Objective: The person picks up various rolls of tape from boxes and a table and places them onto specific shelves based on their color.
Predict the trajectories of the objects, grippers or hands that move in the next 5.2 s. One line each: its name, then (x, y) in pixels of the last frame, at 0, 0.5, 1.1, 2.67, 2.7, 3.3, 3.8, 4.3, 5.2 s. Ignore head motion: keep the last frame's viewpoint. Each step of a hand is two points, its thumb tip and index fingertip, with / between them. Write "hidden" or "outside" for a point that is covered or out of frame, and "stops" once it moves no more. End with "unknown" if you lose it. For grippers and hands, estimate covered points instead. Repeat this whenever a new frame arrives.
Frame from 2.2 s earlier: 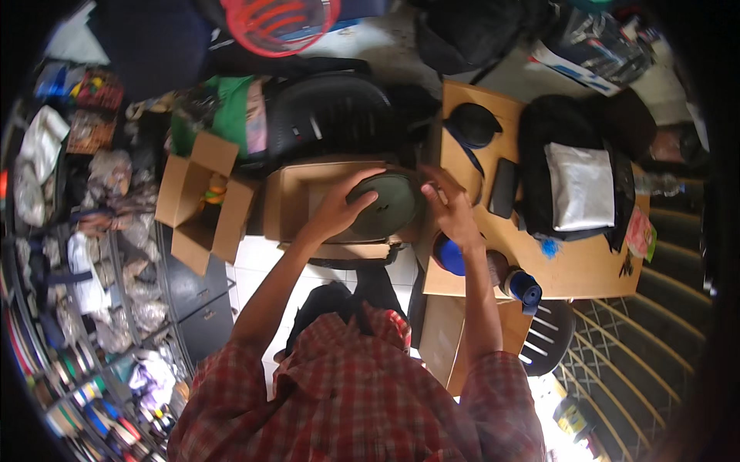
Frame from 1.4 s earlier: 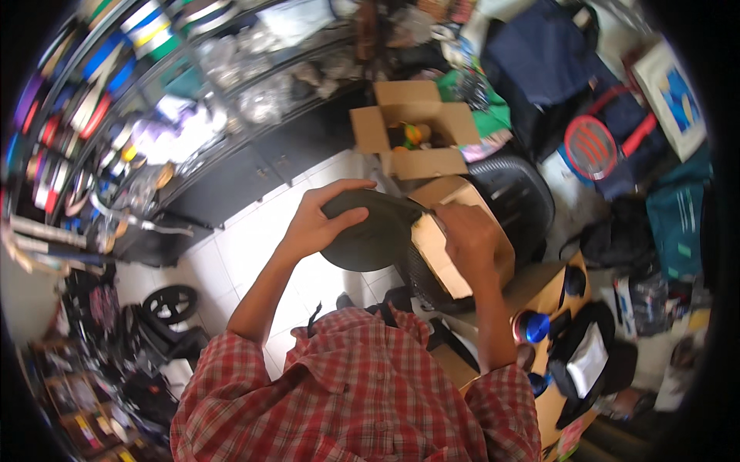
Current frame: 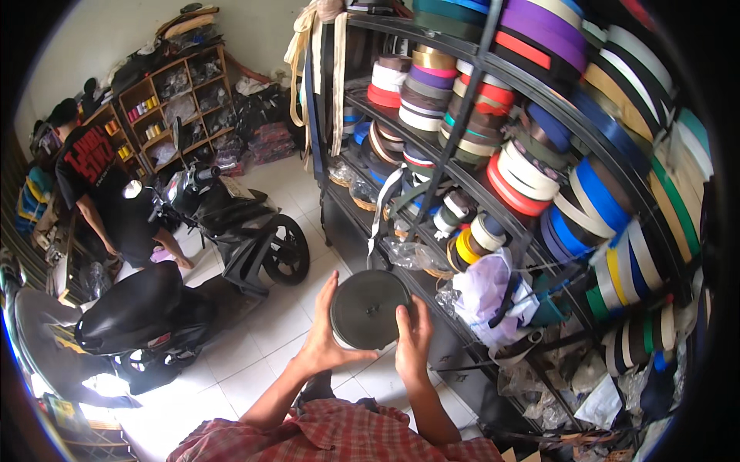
olive green webbing roll: (371, 310) (328, 155) (368, 54) (394, 55) (394, 55) (394, 55) hidden hidden hidden
left hand: (375, 355)/(333, 277) (320, 179)/(304, 136) (343, 54)/(363, 47) (371, 61)/(380, 52) (368, 61)/(377, 52) (392, 238)/(391, 244) (383, 431)/(378, 435) outside outside
right hand: (401, 307)/(404, 293) (355, 179)/(366, 151) (370, 82)/(389, 62) (387, 90)/(411, 76) (386, 93)/(410, 78) (374, 303)/(389, 306) outside outside unknown

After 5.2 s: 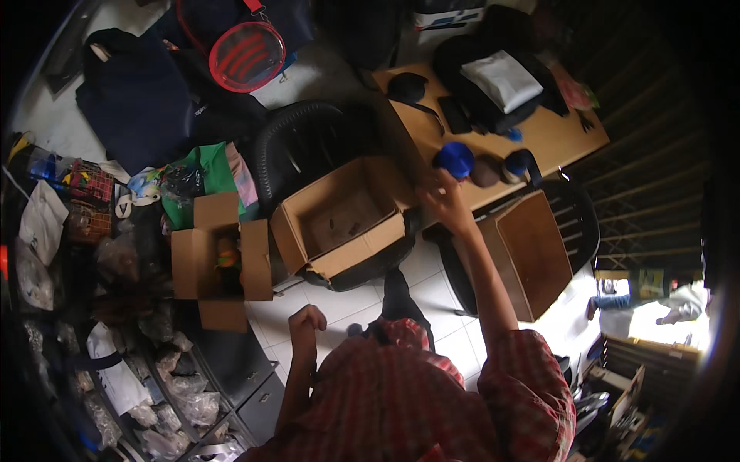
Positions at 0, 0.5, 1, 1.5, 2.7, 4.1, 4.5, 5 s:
large navy webbing roll: (407, 91) (407, 91) (407, 91) (403, 92) (253, 203) outside outside outside
black webbing roll: (406, 83) (400, 89) (410, 104) (418, 127) (418, 127) hidden hidden hidden
left hand: (316, 314)/(313, 326) (349, 268)/(351, 271) (356, 242)/(360, 244) (355, 238)/(363, 236) (273, 296)/(255, 287) outside outside outside
right hand: (420, 192)/(426, 174) (397, 110)/(404, 84) (407, 122)/(409, 89) (405, 109)/(420, 92) (268, 194)/(250, 171) outside outside outside

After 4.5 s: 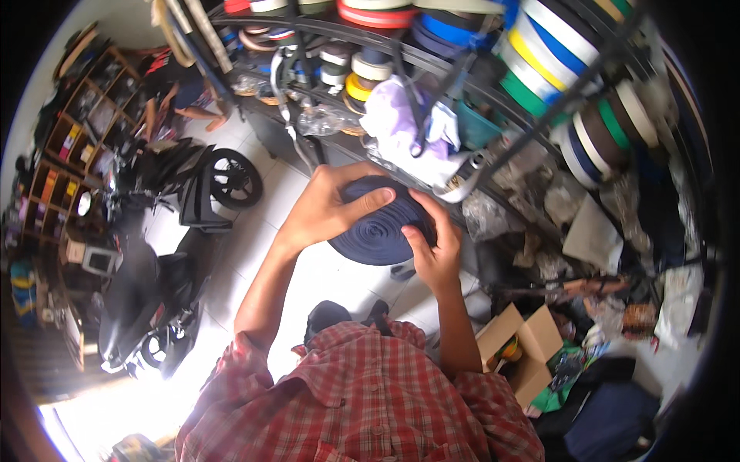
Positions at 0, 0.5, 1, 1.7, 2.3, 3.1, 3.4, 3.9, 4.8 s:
large navy webbing roll: (379, 222) (239, 156) (211, 100) (230, 20) outside outside outside outside hidden
left hand: (390, 197)/(386, 190) (226, 128)/(242, 122) (188, 98)/(197, 84) (216, 14)/(221, 9) outside outside outside (222, 13)/(229, 3) (312, 315)/(313, 319)
right hand: (406, 225)/(416, 189) (267, 141)/(260, 119) (239, 89)/(245, 74) (254, 23)/(262, 3) outside outside outside (241, 24)/(254, 5) (280, 357)/(290, 365)

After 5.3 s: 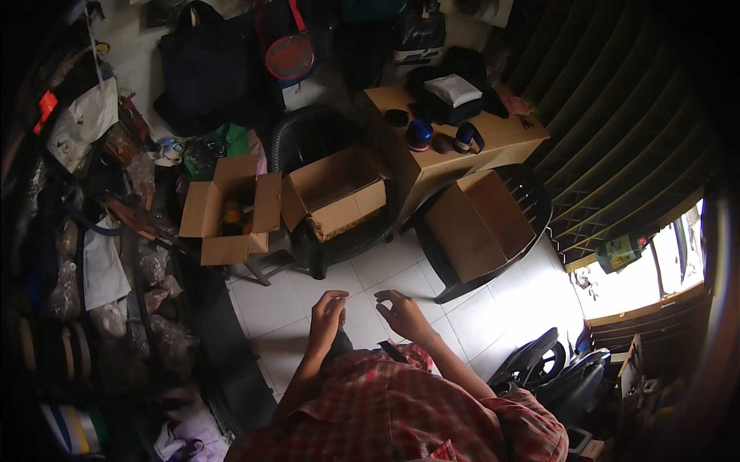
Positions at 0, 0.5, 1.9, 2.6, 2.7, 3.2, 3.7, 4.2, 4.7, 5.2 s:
black webbing roll: (397, 118) (397, 118) (330, 129) (248, 308) (252, 333) (274, 382) (296, 353) (289, 375) (283, 364) (249, 394)
left hand: (343, 299)/(347, 297) (322, 212)/(327, 213) (327, 176)/(312, 175) (255, 311)/(242, 315) (258, 335)/(247, 339) (265, 392)/(260, 389) (287, 330)/(282, 346) (273, 392)/(273, 385) (266, 387)/(262, 377) (242, 400)/(239, 401)
right hand: (378, 304)/(378, 294) (372, 227)/(375, 214) (325, 130)/(328, 122) (225, 276)/(228, 289) (224, 310)/(230, 311) (233, 362)/(228, 349) (213, 306)/(188, 293) (282, 330)/(267, 333) (272, 339)/(251, 345) (237, 377)/(226, 385)

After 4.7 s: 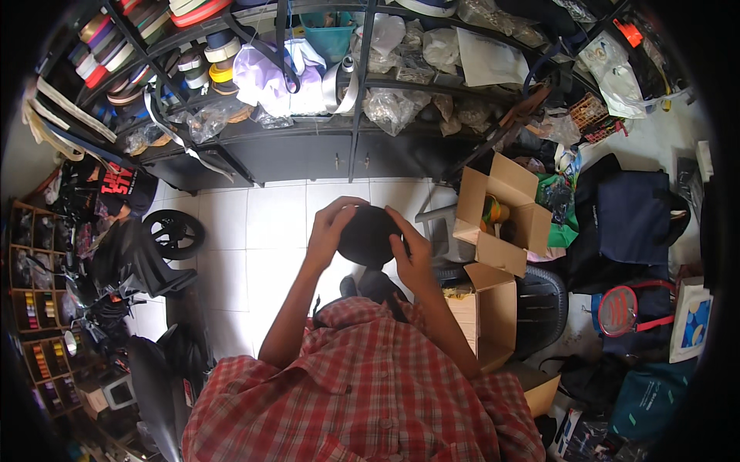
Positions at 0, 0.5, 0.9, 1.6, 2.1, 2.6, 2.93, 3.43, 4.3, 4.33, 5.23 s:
black webbing roll: (369, 236) (348, 187) (304, 146) (227, 143) (136, 171) (116, 131) (73, 100) (60, 70) (83, 39) (84, 39) hidden
left hand: (346, 202)/(356, 200) (339, 167)/(336, 161) (306, 125)/(300, 123) (218, 130)/(217, 132) (123, 169)/(126, 167) (129, 138)/(95, 125) (80, 101)/(57, 109) (61, 75)/(54, 69) (81, 44)/(90, 36) (81, 44)/(89, 36) (78, 79)/(75, 70)
right hand: (395, 232)/(396, 206) (365, 174)/(360, 157) (310, 131)/(306, 118) (226, 130)/(220, 119) (139, 158)/(133, 149) (126, 113)/(128, 110) (84, 93)/(84, 75) (67, 75)/(69, 53) (86, 44)/(92, 28) (86, 45)/(92, 28) (66, 107)/(67, 93)

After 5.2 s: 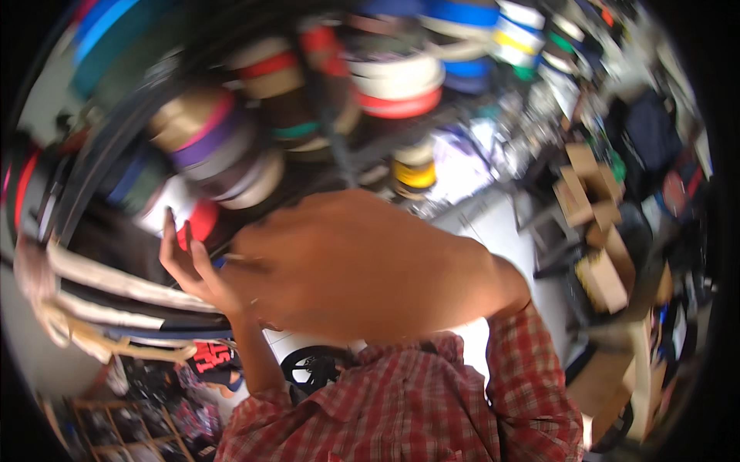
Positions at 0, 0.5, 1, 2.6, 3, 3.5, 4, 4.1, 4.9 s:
left hand: (194, 235)/(164, 218) (560, 260)/(566, 246) (608, 284)/(606, 286) unknown
right hand: (285, 304)/(257, 270) (615, 353)/(623, 324) (622, 317)/(624, 308) (655, 329)/(655, 330) (649, 308)/(661, 302) (650, 309)/(659, 302) (649, 332)/(657, 327) (650, 334)/(658, 328) (669, 342)/(670, 349)

